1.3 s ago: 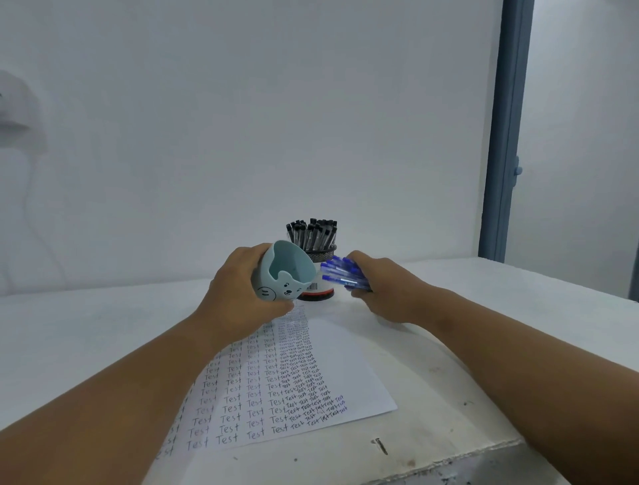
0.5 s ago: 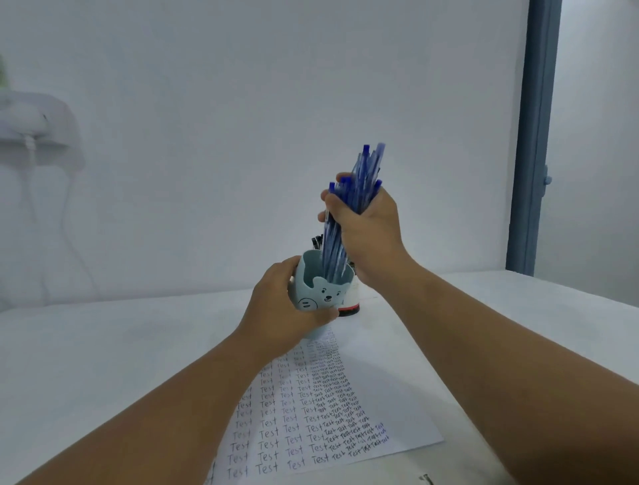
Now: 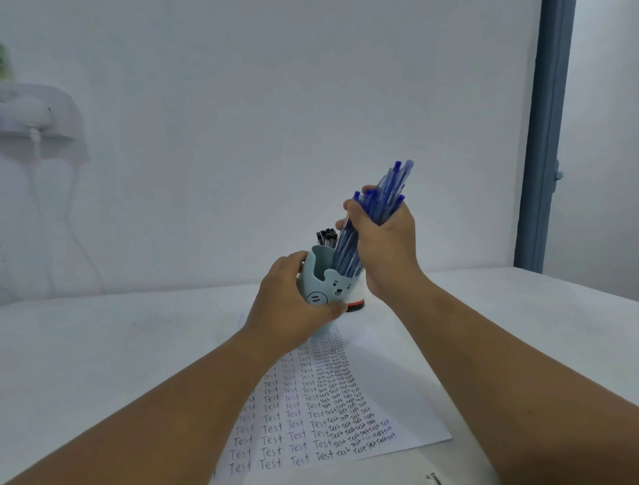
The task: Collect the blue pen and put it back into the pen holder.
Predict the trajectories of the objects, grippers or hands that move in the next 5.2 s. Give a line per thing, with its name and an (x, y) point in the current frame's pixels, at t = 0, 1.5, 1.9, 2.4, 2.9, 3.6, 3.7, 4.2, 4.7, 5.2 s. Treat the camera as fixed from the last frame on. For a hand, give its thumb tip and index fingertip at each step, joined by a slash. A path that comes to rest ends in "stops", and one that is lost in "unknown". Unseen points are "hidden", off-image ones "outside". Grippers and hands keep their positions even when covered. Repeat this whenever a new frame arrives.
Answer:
light blue bear pen holder: (326, 286) (332, 293) (335, 299) (344, 304) (340, 302) (333, 297) (332, 295) (284, 272) (293, 284) (293, 284)
bunch of blue pens: (372, 213) (335, 254) (337, 257) (350, 258) (346, 258) (361, 250) (358, 247) (296, 230) (290, 250) (290, 251)
black mesh pen holder: (355, 298) (355, 298) (355, 298) (355, 298) (355, 298) (355, 298) (355, 298) (355, 298) (355, 298) (350, 276)
bunch of black pens: (326, 238) (326, 238) (326, 238) (326, 238) (326, 238) (326, 238) (326, 238) (326, 238) (326, 238) (350, 239)
left hand: (349, 302)/(322, 255) (364, 300)/(332, 257) (364, 298)/(334, 262) (371, 306)/(345, 269) (368, 304)/(340, 270) (361, 296)/(325, 263) (357, 292)/(321, 259) (300, 269)/(269, 249) (308, 281)/(278, 261) (311, 289)/(274, 262)
right hand: (348, 204)/(360, 193) (335, 221)/(355, 221) (346, 221)/(365, 209) (398, 204)/(360, 223) (336, 223)/(363, 209) (342, 229)/(346, 217) (341, 228)/(357, 208) (327, 298)/(331, 294) (323, 331)/(329, 326) (329, 287)/(366, 262)

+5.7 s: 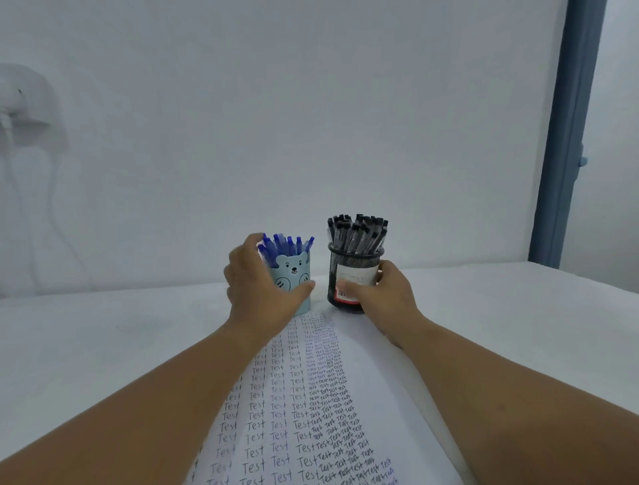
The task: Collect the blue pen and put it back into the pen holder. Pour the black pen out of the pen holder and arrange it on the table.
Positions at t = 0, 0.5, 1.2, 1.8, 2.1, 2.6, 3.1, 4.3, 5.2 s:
black mesh pen holder: (354, 279) (336, 246) outside outside outside outside outside outside outside
bunch of black pens: (357, 234) (340, 169) outside outside outside outside outside outside outside
left hand: (310, 282)/(261, 236) (351, 226)/(319, 204) (118, 317)/(93, 274) (85, 340)/(58, 264) (80, 351)/(76, 273) (17, 363)/(62, 293) (32, 357)/(71, 291) outside outside
right hand: (339, 282)/(360, 265) (321, 258)/(342, 231) (104, 287)/(173, 213) (59, 268)/(83, 249) (94, 272)/(90, 272) (134, 301)/(127, 308) (26, 356)/(90, 316) (38, 386)/(111, 313) (7, 402)/(82, 316)

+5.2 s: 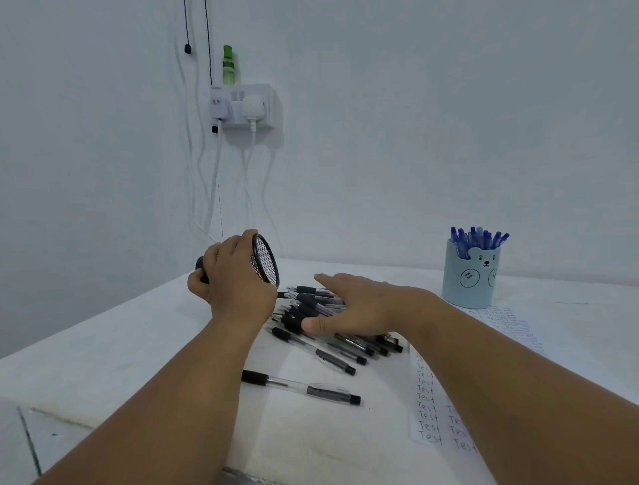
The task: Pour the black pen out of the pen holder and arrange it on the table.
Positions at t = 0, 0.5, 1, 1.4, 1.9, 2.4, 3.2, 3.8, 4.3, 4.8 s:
black mesh pen holder: (255, 264) (251, 262) (251, 262) (253, 263) (256, 263) (312, 255) (559, 251) (554, 285) (538, 288) (533, 286)
bunch of black pens: (329, 322) (325, 332) (328, 327) (321, 329) (315, 319) (376, 320) stops
black pen with clear barrel: (300, 387) (300, 387) (300, 387) (318, 363) (337, 364) stops
left hand: (258, 289)/(257, 236) (254, 291)/(250, 234) (256, 290)/(249, 233) (254, 291)/(249, 235) (257, 289)/(253, 233) (338, 284)/(306, 222) (487, 315)/(469, 284) (492, 343)/(472, 320) stops
right hand: (300, 323)/(316, 275) (299, 372)/(292, 284) (315, 329)/(302, 285) (298, 360)/(285, 293) (282, 333)/(291, 281) (331, 258)/(340, 232) (570, 250)/(588, 212) (552, 294)/(579, 259) (541, 295)/(556, 263) (537, 296)/(550, 266)

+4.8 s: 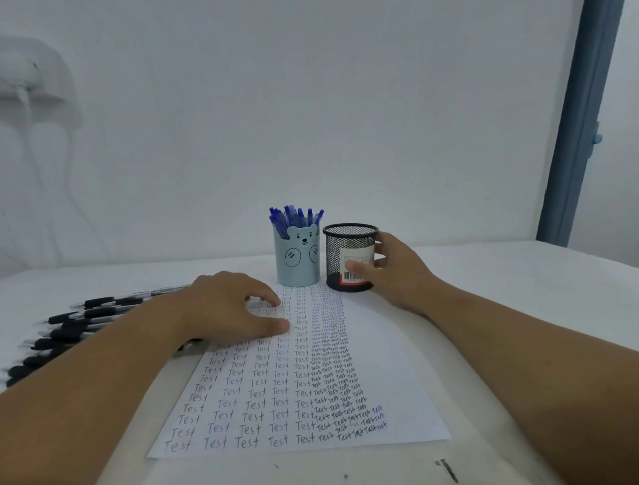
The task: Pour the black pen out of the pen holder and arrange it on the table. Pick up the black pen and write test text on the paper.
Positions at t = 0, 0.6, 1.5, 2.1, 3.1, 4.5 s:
black pen with clear barrel: (122, 383) (122, 383) (122, 383) (146, 371) (255, 245) (416, 309)
left hand: (294, 321)/(286, 300) (283, 324)/(276, 307) (197, 346)/(203, 328) (159, 368)/(157, 367) (222, 201)/(228, 209) (343, 351)/(347, 326)
right hand: (347, 266)/(360, 236) (349, 269)/(360, 243) (300, 314)/(298, 303) (308, 313)/(309, 314) (322, 284)/(322, 275) (359, 365)/(397, 374)

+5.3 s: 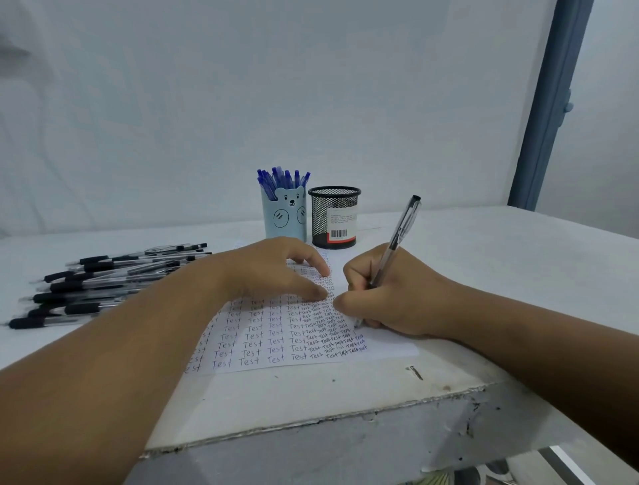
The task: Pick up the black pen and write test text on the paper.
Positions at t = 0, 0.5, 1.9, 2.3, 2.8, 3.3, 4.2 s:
black pen with clear barrel: (389, 256) (390, 255) (394, 255) (406, 244) (338, 173) (339, 229) (359, 252)
left hand: (329, 295)/(334, 274) (330, 295)/(334, 272) (329, 296)/(334, 274) (328, 297)/(333, 275) (309, 274)/(312, 264) (298, 253)/(303, 250) (159, 300)/(171, 293)
right hand: (339, 303)/(371, 305) (343, 305)/(374, 305) (348, 302)/(381, 301) (339, 280)/(384, 285) (322, 192)/(327, 184) (343, 232)/(336, 242) (370, 247)/(349, 236)

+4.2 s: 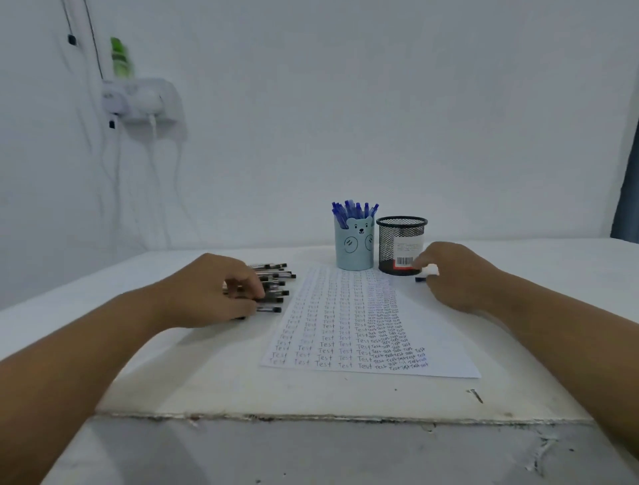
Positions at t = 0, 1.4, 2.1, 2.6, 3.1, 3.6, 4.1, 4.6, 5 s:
black pen with clear barrel: (423, 279) (475, 283) stops
black pen with clear barrel: (245, 297) (344, 245) (451, 226) (453, 279) stops
left hand: (254, 306)/(263, 301) (316, 214)/(330, 230) (385, 297)/(381, 294) (385, 303)/(383, 297) stops
right hand: (435, 276)/(414, 264) (372, 278)/(385, 274) (391, 247)/(416, 266) (400, 318)/(435, 318) (399, 325)/(430, 326) (399, 322)/(433, 323) (402, 324)/(433, 323) stops

